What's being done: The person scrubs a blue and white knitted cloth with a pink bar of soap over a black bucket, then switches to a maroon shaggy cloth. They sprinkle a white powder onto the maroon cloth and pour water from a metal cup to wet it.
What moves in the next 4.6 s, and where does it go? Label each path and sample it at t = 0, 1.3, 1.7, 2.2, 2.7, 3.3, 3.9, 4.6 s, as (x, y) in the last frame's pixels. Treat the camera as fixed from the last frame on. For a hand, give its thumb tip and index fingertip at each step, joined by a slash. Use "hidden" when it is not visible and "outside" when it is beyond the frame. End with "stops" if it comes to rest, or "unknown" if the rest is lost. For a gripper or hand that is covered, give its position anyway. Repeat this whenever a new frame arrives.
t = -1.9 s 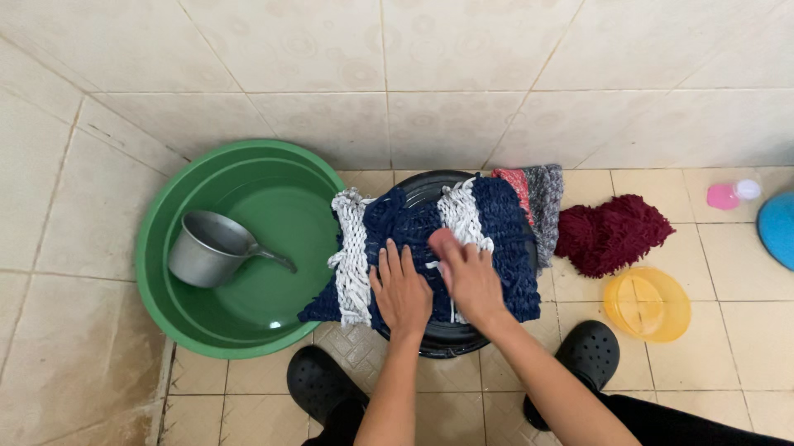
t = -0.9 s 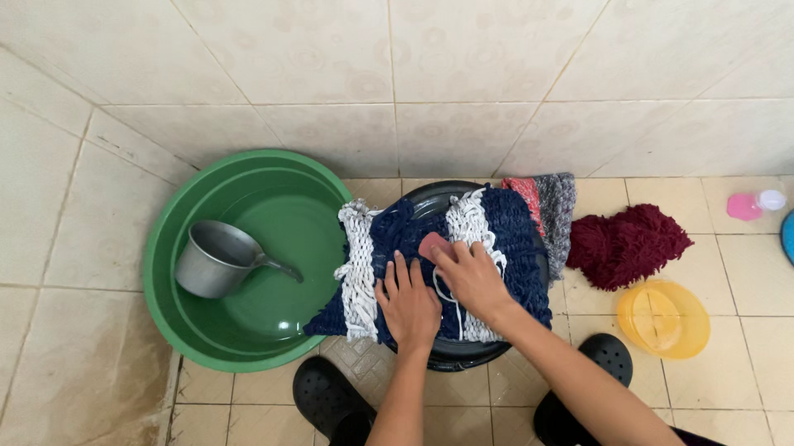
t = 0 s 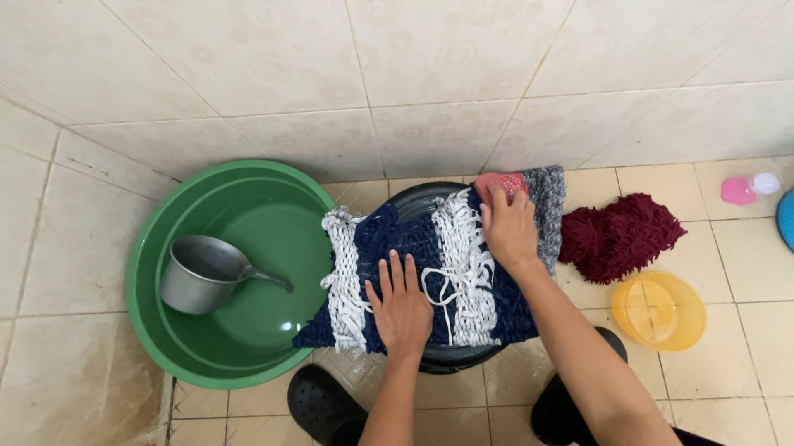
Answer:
pink soap bar: (493, 190) (439, 243) (483, 191) (484, 206) (470, 245) (504, 258) (500, 261) (508, 257)
left hand: (417, 292)/(407, 255) (417, 292)/(406, 256) (418, 292)/(407, 255) (419, 291)/(407, 254) (419, 292)/(409, 257) (441, 297)/(430, 265) stops
right hand: (481, 210)/(491, 190) (444, 256)/(448, 239) (471, 215)/(481, 203) (474, 230)/(482, 217) (466, 266)/(475, 249) (495, 276)/(506, 261) (493, 283)/(503, 258) (497, 275)/(505, 250)

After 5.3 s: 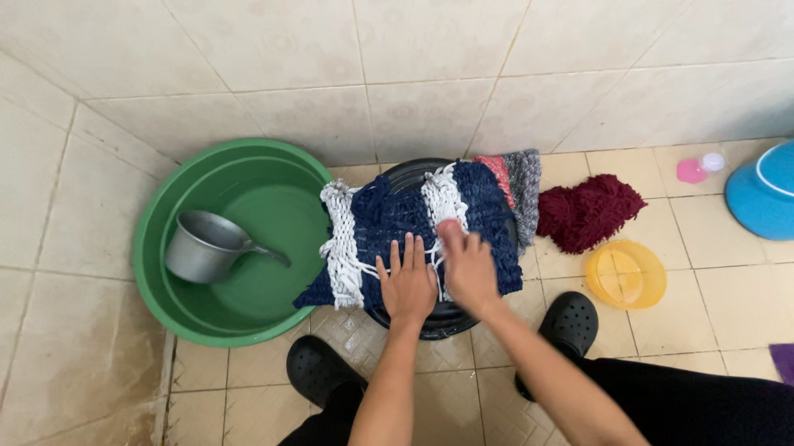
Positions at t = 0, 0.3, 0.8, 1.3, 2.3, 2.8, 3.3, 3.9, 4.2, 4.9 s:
pink soap bar: (452, 235) (462, 247) (449, 265) (440, 274) (443, 273) (470, 265) (507, 258) (473, 265) (491, 258) (502, 248)
left hand: (430, 267)/(417, 237) (428, 265)/(418, 238) (428, 268)/(417, 241) (433, 291)/(419, 250) (430, 282)/(419, 250) (426, 278)/(416, 247) stops
right hand: (447, 253)/(453, 226) (460, 269)/(461, 243) (447, 286)/(450, 259) (436, 297)/(440, 269) (441, 293)/(447, 267) (462, 287)/(470, 259) (494, 275)/(508, 250) (464, 286)/(471, 260) (483, 277)/(485, 255) (490, 263)/(500, 240)

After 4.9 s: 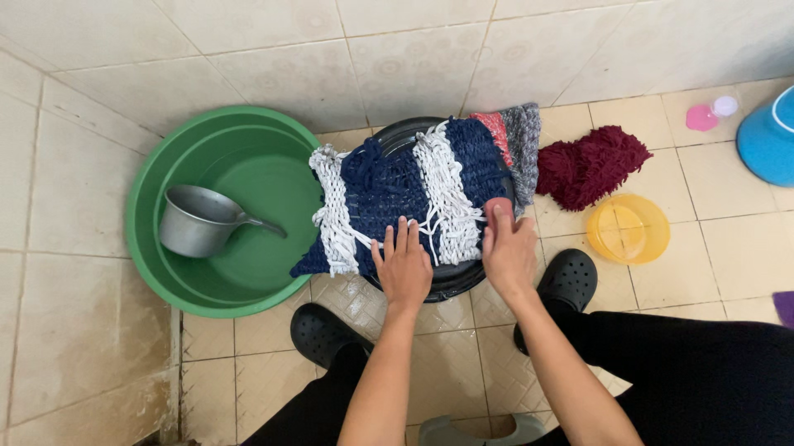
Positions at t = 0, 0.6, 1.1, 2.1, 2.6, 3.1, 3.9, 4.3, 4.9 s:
pink soap bar: (499, 214) (477, 198) (464, 159) (414, 156) (417, 157) (421, 161) (482, 120) (447, 151) (441, 155)
left hand: (421, 248)/(412, 221) (416, 221)/(411, 221) (412, 222)/(397, 193) (408, 216)/(382, 191) (407, 217)/(382, 191) (405, 216)/(379, 190) (420, 223)/(418, 187) stops
right hand: (486, 231)/(497, 207) (466, 218)/(470, 194) (454, 178)/(459, 155) (416, 177)/(417, 161) (418, 178)/(419, 162) (426, 185)/(424, 168) (473, 134)/(480, 116) (446, 172)/(451, 158) (443, 175)/(441, 159)

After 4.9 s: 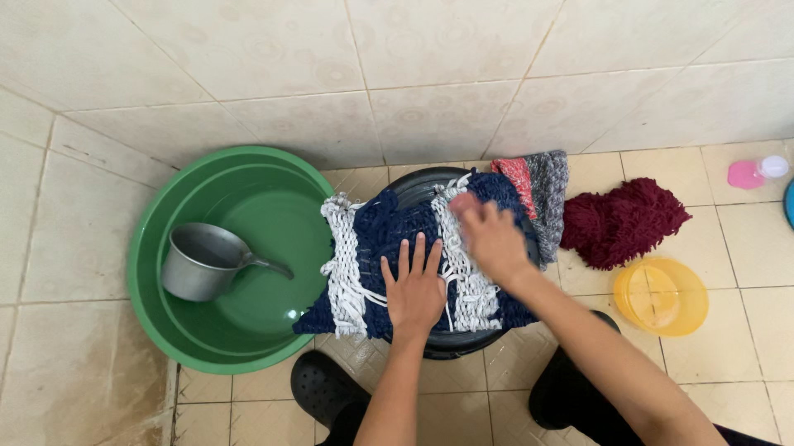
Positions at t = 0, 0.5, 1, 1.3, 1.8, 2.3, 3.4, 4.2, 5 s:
pink soap bar: (465, 208) (464, 217) (444, 221) (454, 193) (441, 250) (477, 274) (456, 318) (506, 281) (488, 296)
left hand: (438, 279)/(437, 242) (438, 280)/(436, 242) (438, 280)/(435, 243) (432, 273)/(417, 241) (419, 276)/(408, 244) (433, 285)/(421, 251) (434, 307)/(428, 276) stops
right hand: (466, 230)/(465, 212) (464, 239)/(467, 220) (446, 242)/(444, 221) (451, 217)/(450, 198) (445, 271)/(444, 252) (472, 299)/(472, 277) (456, 337)/(451, 308) (494, 298)/(501, 272) (480, 319)/(484, 291)

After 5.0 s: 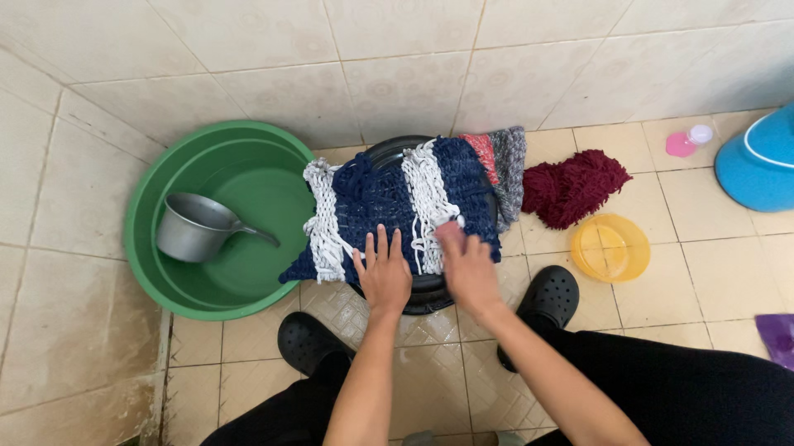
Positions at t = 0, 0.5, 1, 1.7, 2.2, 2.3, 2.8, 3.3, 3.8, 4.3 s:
pink soap bar: (449, 238) (480, 226) (483, 221) (529, 225) (545, 241) (540, 245) (537, 243) (543, 260) stops
left hand: (400, 258)/(396, 231) (399, 258)/(395, 232) (398, 258)/(394, 231) (456, 241)/(455, 215) (531, 248)/(541, 224) (528, 250)/(537, 226) (537, 237)/(548, 219) (433, 233)/(430, 206) (343, 285)/(346, 239) (309, 288)/(301, 265)
right hand: (444, 261)/(446, 236) (471, 246)/(476, 219) (473, 240)/(480, 217) (517, 238)/(539, 211) (532, 254)/(559, 239) (529, 256)/(555, 244) (528, 239)/(548, 223) (456, 247)/(451, 222) (462, 267)/(436, 243) (469, 252)/(460, 241)

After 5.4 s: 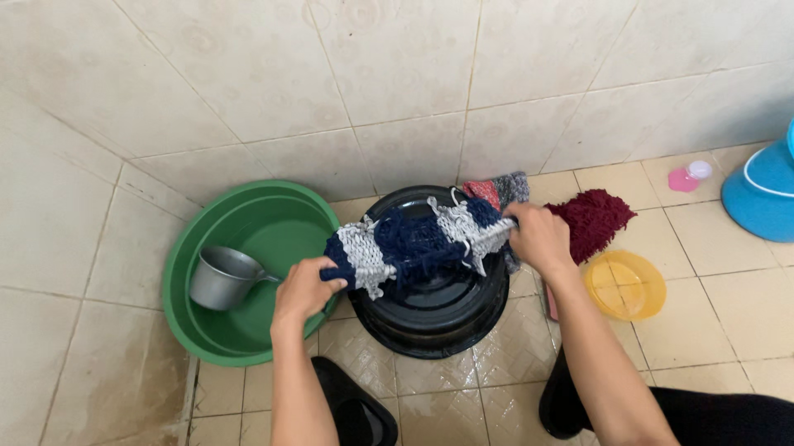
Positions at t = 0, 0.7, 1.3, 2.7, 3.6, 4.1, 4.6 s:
blue and white knitted cloth: (416, 244) (413, 237) (413, 238) (428, 214) (432, 276) stops
left hand: (343, 284)/(333, 268) (363, 240)/(350, 221) (375, 268)/(376, 240) (403, 245)/(397, 217) (427, 260)/(415, 242) (427, 242)/(412, 243) (423, 243)/(411, 246)
right hand: (515, 227)/(506, 216) (477, 203)/(464, 187) (435, 263)/(425, 240) (480, 201)/(468, 181) (436, 285)/(453, 239) (435, 262)/(443, 250) (435, 262)/(444, 246)

